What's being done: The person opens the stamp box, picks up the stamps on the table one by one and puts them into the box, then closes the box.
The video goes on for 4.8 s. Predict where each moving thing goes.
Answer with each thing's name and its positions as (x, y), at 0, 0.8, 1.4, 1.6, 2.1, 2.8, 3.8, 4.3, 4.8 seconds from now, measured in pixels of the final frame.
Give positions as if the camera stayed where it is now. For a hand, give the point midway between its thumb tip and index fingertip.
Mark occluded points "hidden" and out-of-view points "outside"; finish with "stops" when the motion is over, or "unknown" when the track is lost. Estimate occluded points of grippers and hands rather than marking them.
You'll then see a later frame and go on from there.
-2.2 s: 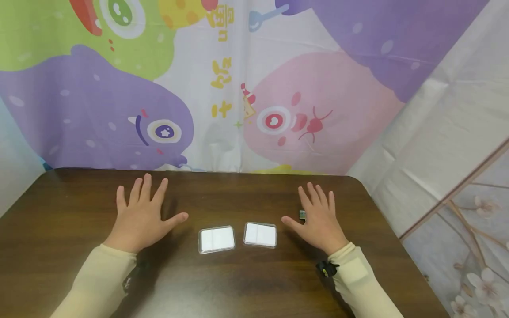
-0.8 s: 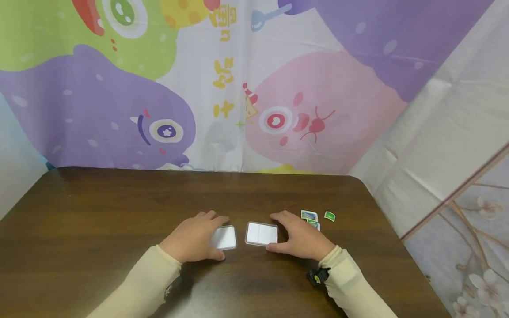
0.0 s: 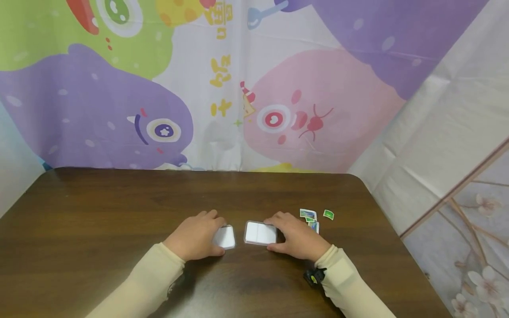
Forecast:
clear plastic box base with white insert: (219, 238) (219, 231) (215, 211) (214, 208) stops
clear plastic box base with white insert: (261, 233) (261, 233) (261, 233) (261, 233) (261, 233) (260, 233) (241, 249) stops
clear plastic lid: (261, 232) (261, 232) (261, 232) (261, 232) (261, 232) (260, 232) (241, 249) stops
clear plastic lid: (219, 238) (219, 230) (215, 210) (214, 207) stops
left hand: (224, 235) (222, 226) (219, 209) (218, 205) (232, 217) (232, 235) (228, 248) stops
right hand: (263, 231) (263, 231) (263, 231) (263, 231) (263, 231) (260, 232) (243, 246) stops

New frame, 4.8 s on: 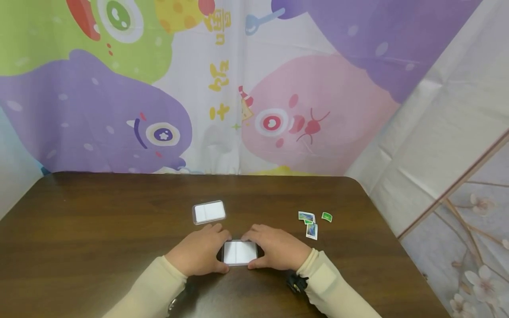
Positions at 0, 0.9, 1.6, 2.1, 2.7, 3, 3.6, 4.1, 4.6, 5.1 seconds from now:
clear plastic lid: (240, 251) (250, 231) (254, 221) (256, 220) (258, 218) (258, 218) (260, 215) (265, 213) (268, 215) (270, 216)
right hand: (243, 250) (254, 232) (258, 224) unknown

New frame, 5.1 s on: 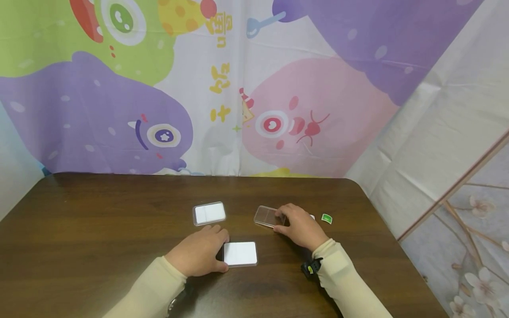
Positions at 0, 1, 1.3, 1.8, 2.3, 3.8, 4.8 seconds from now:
clear plastic box base with white insert: (240, 254) (240, 254) (241, 254) (240, 254) (240, 255) (265, 245) (269, 242)
left hand: (226, 253) (226, 253) (226, 253) (226, 253) (227, 253) (228, 252) (214, 212)
right hand: (271, 219) (272, 219) (272, 219) (251, 237) (248, 249) (272, 242) (275, 239)

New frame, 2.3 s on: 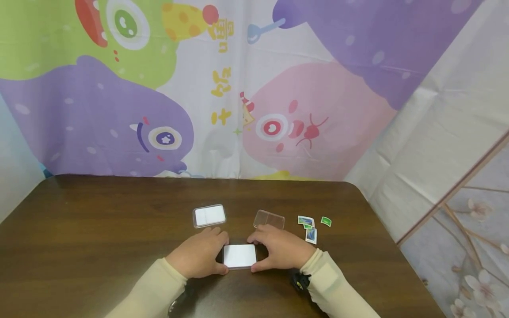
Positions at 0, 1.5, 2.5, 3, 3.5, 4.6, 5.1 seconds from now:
clear plastic box base with white insert: (210, 216) (210, 216) (211, 216) (211, 215) (212, 215) (216, 238) (224, 258)
clear plastic box base with white insert: (239, 256) (266, 247) (271, 244) stops
clear plastic lid: (210, 215) (210, 215) (211, 215) (211, 214) (212, 215) (216, 237) (224, 257)
left hand: (226, 255) (228, 254) (214, 214) (211, 213) (212, 215) (216, 239) (223, 258)
right hand: (248, 251) (272, 244) (274, 241) (275, 241) (275, 236) (274, 231) (274, 232)

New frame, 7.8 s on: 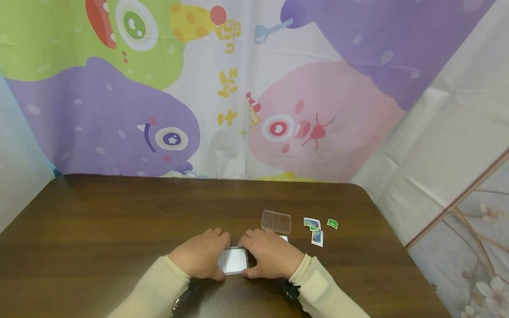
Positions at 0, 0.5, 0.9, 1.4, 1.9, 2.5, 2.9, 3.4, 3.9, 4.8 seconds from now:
clear plastic lid: (231, 260) (233, 258) (234, 255) (244, 245) (246, 224) (248, 217) (251, 214) (251, 215) (242, 206) (239, 201)
right hand: (239, 257) (240, 254) (243, 250) (255, 242) (255, 225) (256, 217) (257, 216) (256, 216) (248, 207) (244, 202)

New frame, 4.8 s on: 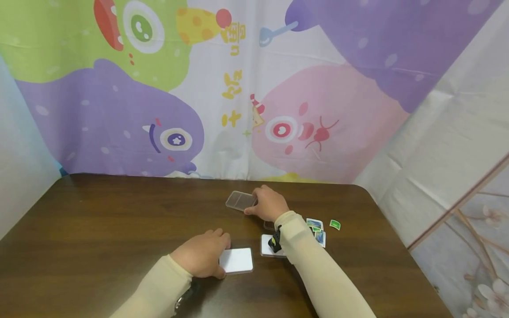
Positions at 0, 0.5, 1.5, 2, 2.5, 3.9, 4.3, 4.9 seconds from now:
right hand: (247, 203) (245, 209) (274, 211) (301, 219) (308, 218) (305, 218) (305, 219) (301, 216)

